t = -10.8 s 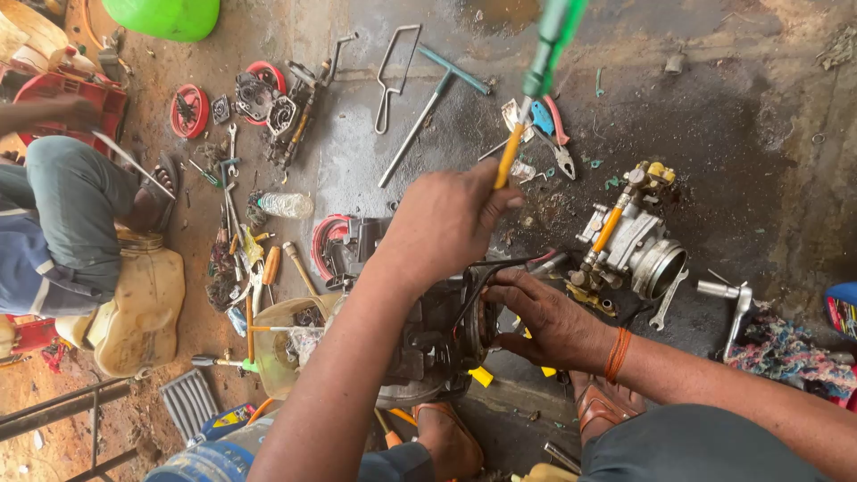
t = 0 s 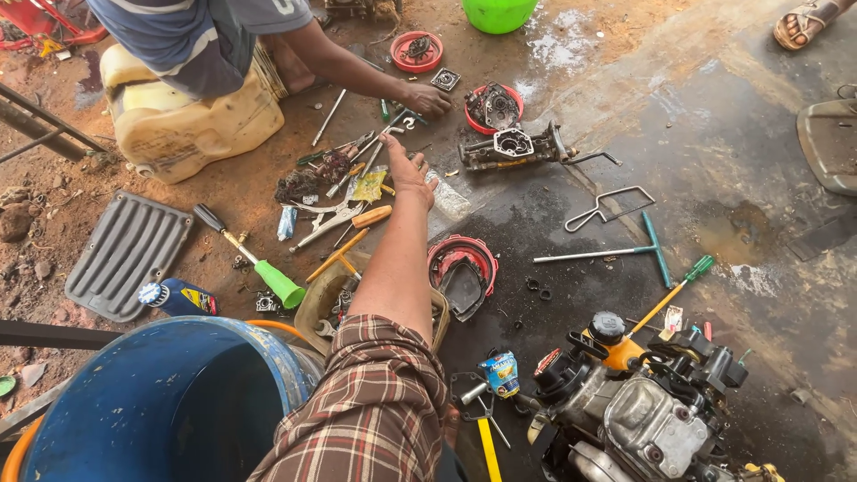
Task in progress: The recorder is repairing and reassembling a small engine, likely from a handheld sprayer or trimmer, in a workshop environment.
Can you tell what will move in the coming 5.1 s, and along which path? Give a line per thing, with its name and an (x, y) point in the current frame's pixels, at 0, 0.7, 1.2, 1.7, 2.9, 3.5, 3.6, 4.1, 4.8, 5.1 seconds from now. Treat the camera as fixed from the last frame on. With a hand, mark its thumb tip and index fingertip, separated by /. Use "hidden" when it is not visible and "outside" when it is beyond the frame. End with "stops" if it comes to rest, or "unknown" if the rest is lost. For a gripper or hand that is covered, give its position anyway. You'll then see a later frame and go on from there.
long screwdriver with green handle and yellow shaft: (674, 292) (674, 292) (674, 292) (674, 292) outside (855, 319) (853, 320) outside outside outside
small engine with orange fuel tank: (636, 408) (636, 408) (636, 408) (636, 408) (692, 369) (692, 389) stops
small steel wrench: hidden (431, 114) (567, 229) (793, 421) (797, 321) (762, 337) (761, 339) (784, 362) (766, 424) (688, 409)
left hand: (380, 136)/(400, 148) (444, 144)/(390, 150) (543, 172)/(532, 183) (811, 435)/(804, 347) (825, 352)/(797, 287) (814, 325)/(797, 265) (839, 312)/(825, 253) outside outside outside

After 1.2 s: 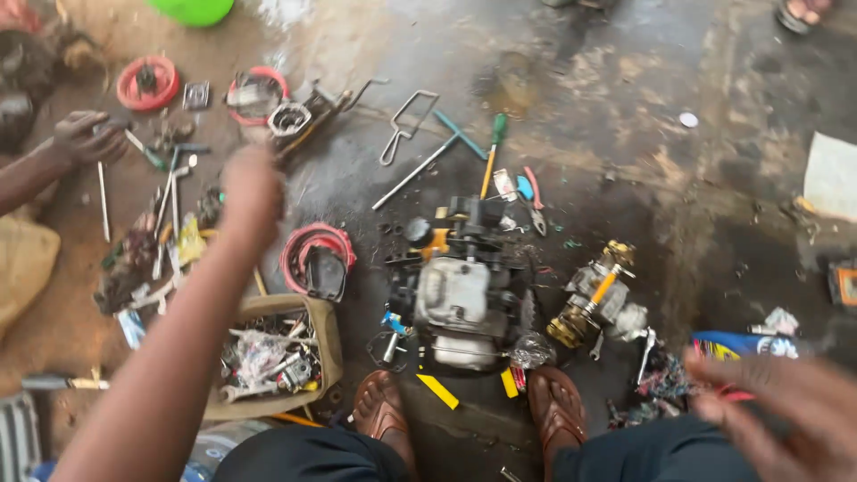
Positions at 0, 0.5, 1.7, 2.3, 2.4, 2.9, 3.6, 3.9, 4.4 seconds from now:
long screwdriver with green handle and yellow shaft: (491, 154) (491, 154) (569, 96) (570, 111) (570, 113) (613, 116) (592, 139) (613, 120) (613, 130)
small engine with orange fuel tank: (458, 295) (458, 295) (476, 246) (483, 263) stops
small steel wrench: (340, 192) (579, 220) (545, 137) (525, 171) (526, 173) (546, 181) (572, 233) (529, 258) (535, 271)
left hand: (272, 162)/(277, 176) (525, 259)/(489, 190) (523, 174)/(491, 129) (507, 156)/(478, 111) (512, 135)/(484, 89) (613, 74)/(596, 42) (640, 74)/(635, 93) (614, 137)/(600, 155) (617, 147)/(591, 153)
right hand: (688, 409)/(688, 352) (613, 243)/(593, 224) (518, 169)/(518, 166) (511, 203)/(512, 194) (513, 204)/(512, 195) (529, 209)/(530, 202) (570, 243)/(556, 222) (542, 295)/(540, 302) (546, 288)/(540, 288)

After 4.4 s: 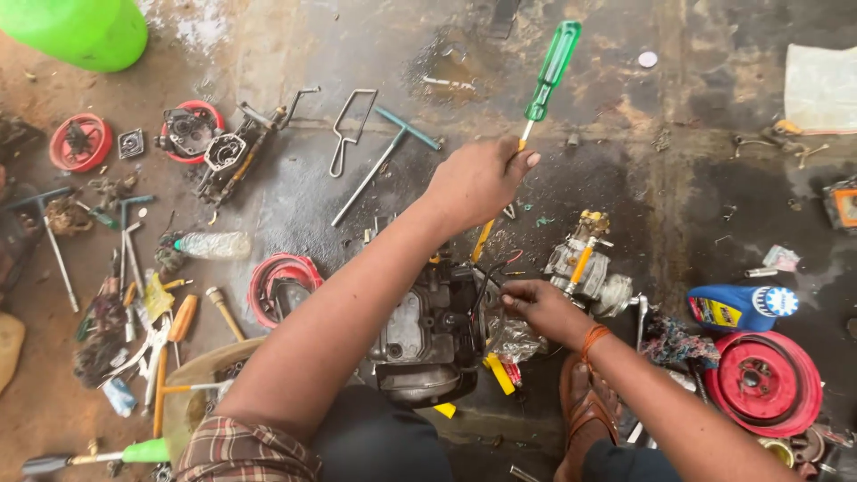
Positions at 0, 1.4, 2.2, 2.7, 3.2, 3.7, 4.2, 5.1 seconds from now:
long screwdriver with green handle and yellow shaft: (522, 141) (399, 160) (412, 172) (512, 186) (227, 202) (247, 277) (254, 278) (520, 389)
small engine with orange fuel tank: (428, 321) (428, 321) (424, 328) (400, 306) (308, 292) (308, 292) (312, 250) (569, 342)
small steel wrench: (491, 280) (517, 287) hidden hidden (440, 324) (379, 171) (384, 200) (529, 226)
left hand: (535, 154)/(514, 159) (492, 154)/(493, 172) (509, 170)/(505, 192) (547, 186)/(543, 210) (269, 206)/(269, 194) (260, 251)/(272, 256) (265, 239)/(284, 235) (506, 346)/(508, 363)
right hand: (504, 298)/(501, 296) (552, 320)/(546, 310) (502, 328)/(497, 330) (461, 315)/(467, 310) (426, 322)/(420, 320) (362, 172)/(368, 179) (352, 177)/(355, 190) (619, 275)/(589, 278)

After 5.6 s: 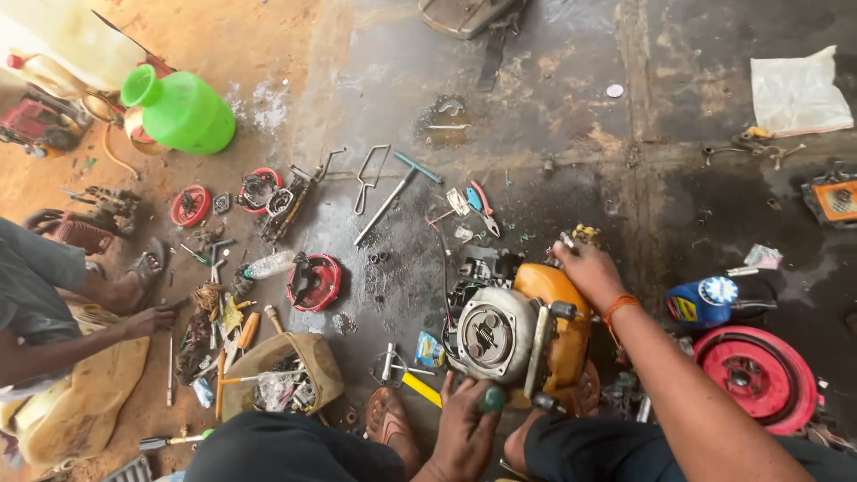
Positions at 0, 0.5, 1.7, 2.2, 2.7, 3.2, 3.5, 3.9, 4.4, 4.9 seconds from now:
long screwdriver with green handle and yellow shaft: (489, 408) (542, 431) (445, 385) (410, 355) (383, 333) (312, 289) (375, 212) (389, 163) (367, 167) (404, 173)
small engine with orange fuel tank: (516, 328) (555, 355) (508, 357) (425, 287) (439, 302) (433, 282) (440, 283) (433, 281) (435, 282) (452, 283)
small steel wrench: (568, 244) (605, 308) (553, 328) hidden hidden hidden hidden hidden (532, 227) (519, 274)
left hand: (498, 401)/(504, 400) (539, 435)/(550, 421) (452, 357)/(468, 375) unknown
right hand: (557, 247)/(555, 256) (583, 304)/(610, 322) (544, 339)/(556, 332) (455, 256)/(453, 240) (462, 241)/(477, 219) (457, 238)/(470, 220) (462, 231)/(465, 224) (452, 239)/(456, 226) (493, 239)/(494, 232) (489, 286)/(504, 263)

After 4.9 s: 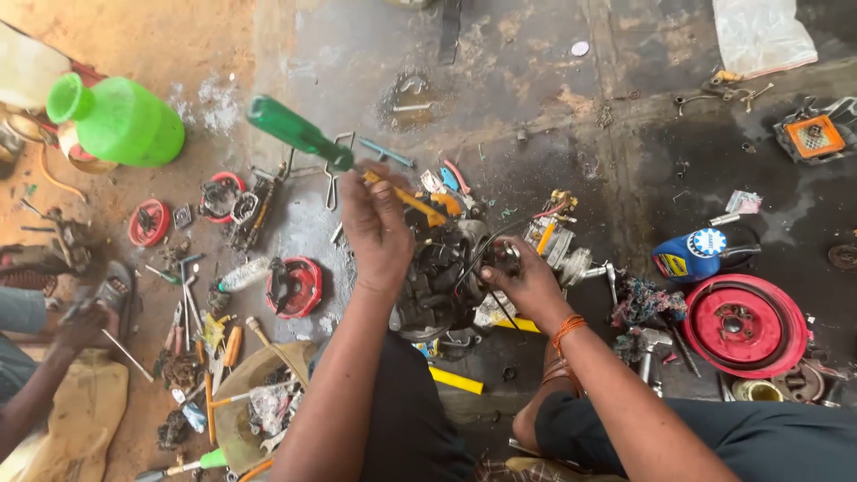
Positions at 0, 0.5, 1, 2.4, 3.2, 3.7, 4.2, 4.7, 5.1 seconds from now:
long screwdriver with green handle and yellow shaft: (364, 174) (457, 172) (444, 140) (452, 193) (479, 208) (465, 203) (487, 180) (483, 200) (488, 206)
small engine with orange fuel tank: (442, 274) (437, 281) (437, 284) (429, 275) (428, 277) (424, 276) (420, 279) (418, 265) (414, 251)
left hand: (383, 181)/(383, 172) (467, 179)/(458, 167) (453, 148)/(439, 132) (473, 198)/(448, 201) (491, 220)/(470, 218) (484, 215)/(465, 207) (489, 220)/(469, 211) (477, 230)/(459, 213) (479, 226)/(461, 214)
right hand: (481, 271)/(492, 244) (478, 276)/(492, 248) (476, 277)/(490, 249) (473, 275)/(489, 246) (473, 276)/(488, 246) (473, 276)/(487, 247) (483, 270)/(484, 249) (505, 256)/(502, 248) (503, 251)/(495, 243)

